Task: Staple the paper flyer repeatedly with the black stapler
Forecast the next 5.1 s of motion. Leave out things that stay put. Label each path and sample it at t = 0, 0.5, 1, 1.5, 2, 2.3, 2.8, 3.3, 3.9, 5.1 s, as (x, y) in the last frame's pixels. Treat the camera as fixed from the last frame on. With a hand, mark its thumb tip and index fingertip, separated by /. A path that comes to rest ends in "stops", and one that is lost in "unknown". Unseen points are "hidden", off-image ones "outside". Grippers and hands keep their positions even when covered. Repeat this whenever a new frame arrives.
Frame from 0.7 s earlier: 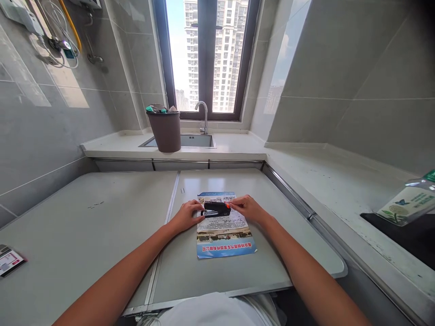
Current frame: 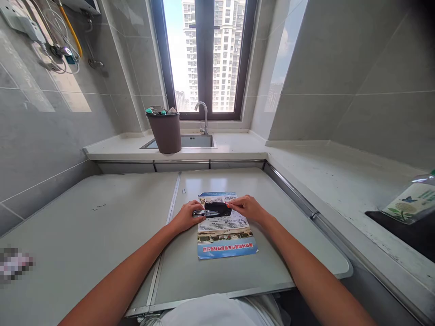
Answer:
small strip of staples: hidden hidden hidden hidden (183, 198) hidden hidden hidden (250, 193) hidden
left hand: (206, 217)/(206, 212) (205, 216)/(207, 206) (206, 211)/(204, 199) (199, 202)/(202, 198) (190, 194)/(189, 195) (197, 198)/(198, 199) (208, 217)/(209, 207) (214, 234)/(217, 218) (187, 200)/(187, 196) (186, 204)/(194, 201)
right hand: (229, 204)/(228, 209) (220, 212)/(218, 204) (222, 211)/(215, 211) (227, 206)/(216, 205) (224, 207)/(224, 200) (223, 212)/(221, 203) (222, 211)/(220, 201) (215, 223)/(208, 223) (250, 193)/(248, 192) (238, 191)/(236, 193)

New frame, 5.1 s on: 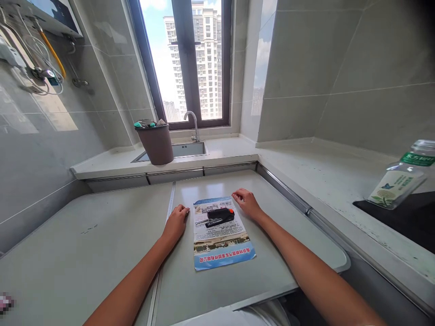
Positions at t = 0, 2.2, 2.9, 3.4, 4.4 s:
black stapler: (220, 216) (220, 216) (212, 222) (216, 215) (247, 202)
left hand: (182, 215)/(191, 211) (195, 223)/(202, 228) (201, 223)/(201, 221) (202, 218)/(201, 217) (203, 227)/(204, 216)
right hand: (234, 195)/(232, 198) (264, 208)/(244, 211) (213, 225)/(211, 218) (216, 222)/(214, 212) (248, 205)/(244, 199)

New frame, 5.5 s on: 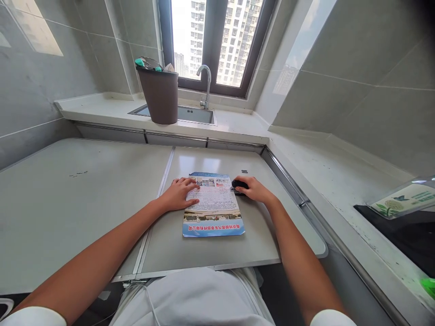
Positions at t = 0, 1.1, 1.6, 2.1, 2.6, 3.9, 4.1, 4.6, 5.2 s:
black stapler: (239, 187) (234, 188) (234, 188) (233, 188) (231, 189) (208, 193) (211, 199) (242, 198) (244, 199)
blue and white paper flyer: (212, 204) (213, 206) (213, 206) (213, 206) (212, 206) (213, 208) (218, 208) (248, 207) (248, 207)
left hand: (198, 200)/(201, 190) (199, 202)/(201, 191) (200, 202)/(201, 191) (200, 202)/(201, 191) (200, 203)/(201, 191) (195, 188)/(198, 188) (193, 183)/(196, 184) (176, 178)/(170, 171) (174, 179)/(169, 171)
right hand: (237, 188)/(232, 185) (232, 192)/(231, 189) (232, 192)/(230, 188) (232, 192)/(231, 188) (230, 195)/(230, 187) (212, 198)/(212, 193) (213, 203)/(213, 199) (245, 205)/(241, 195) (259, 177)/(258, 179)

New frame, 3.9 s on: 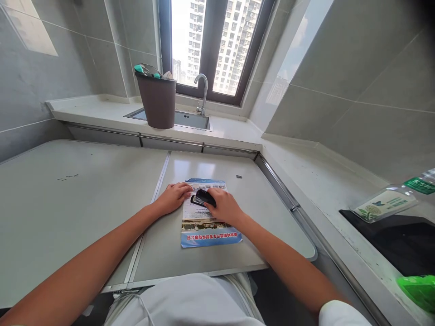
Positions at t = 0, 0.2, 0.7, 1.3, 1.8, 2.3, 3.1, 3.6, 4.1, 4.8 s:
black stapler: (204, 198) (206, 204) (237, 203) stops
blue and white paper flyer: (209, 213) (213, 213) (242, 212) (242, 212) (242, 212) (242, 212) (242, 212) (242, 212) (242, 212) (219, 209)
left hand: (191, 193)/(194, 193) (189, 188)/(192, 188) (172, 182)/(166, 175) (170, 183)/(164, 175) stops
right hand: (207, 203)/(207, 198) (209, 208)/(209, 204) (239, 210)/(236, 200) (253, 183)/(252, 184) (252, 183)/(252, 185) (251, 183)/(252, 185) (251, 183)/(251, 185) (252, 183)/(252, 185) (236, 183)/(233, 180) (216, 180)/(215, 172)

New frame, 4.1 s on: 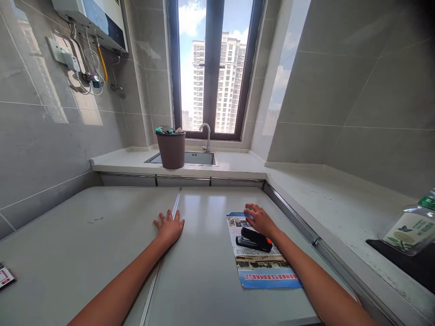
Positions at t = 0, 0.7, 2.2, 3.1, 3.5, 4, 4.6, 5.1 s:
black stapler: (254, 240) (254, 240) (254, 240) (254, 240) (254, 240) (254, 240) (254, 240) (223, 237)
blue and white paper flyer: (260, 250) (234, 248) (199, 254) (198, 253) (198, 253) (198, 253) (199, 253) (229, 248)
left hand: (181, 220)/(177, 212) (180, 217)/(178, 212) (178, 219)/(179, 212) (172, 213)/(171, 211) (169, 214)/(163, 209) (168, 214)/(163, 209) (168, 214)/(163, 209) (172, 214)/(176, 210)
right hand: (247, 216)/(244, 212) (227, 214)/(225, 205) (205, 225)/(199, 217) (259, 212)/(259, 209) (256, 212)/(256, 207) (255, 213)/(254, 208) (214, 260)/(201, 238) (244, 246)/(234, 240)

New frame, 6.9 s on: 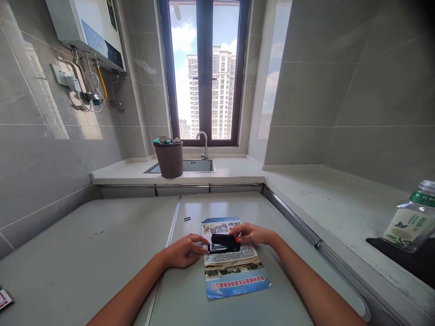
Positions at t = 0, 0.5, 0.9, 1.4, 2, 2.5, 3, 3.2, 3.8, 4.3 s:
black stapler: (224, 243) (224, 243) (222, 244) (223, 245) (225, 233) (218, 237) (218, 236) (221, 231) (225, 244) (227, 248)
left hand: (201, 259)/(212, 257) (202, 259)/(213, 260) (202, 259)/(211, 260) (203, 257)/(211, 257) (201, 237)/(207, 228) (204, 238)/(207, 231) (204, 239)/(208, 233) (203, 236)/(205, 231) (200, 229)/(201, 226) (206, 234)/(207, 231)
right hand: (237, 242)/(229, 238) (238, 243)/(231, 241) (236, 241)/(229, 238) (226, 256)/(223, 246) (228, 238)/(221, 232) (226, 235)/(216, 234) (225, 235)/(216, 235) (227, 234)/(219, 229) (226, 254)/(224, 243) (224, 241)/(219, 232)

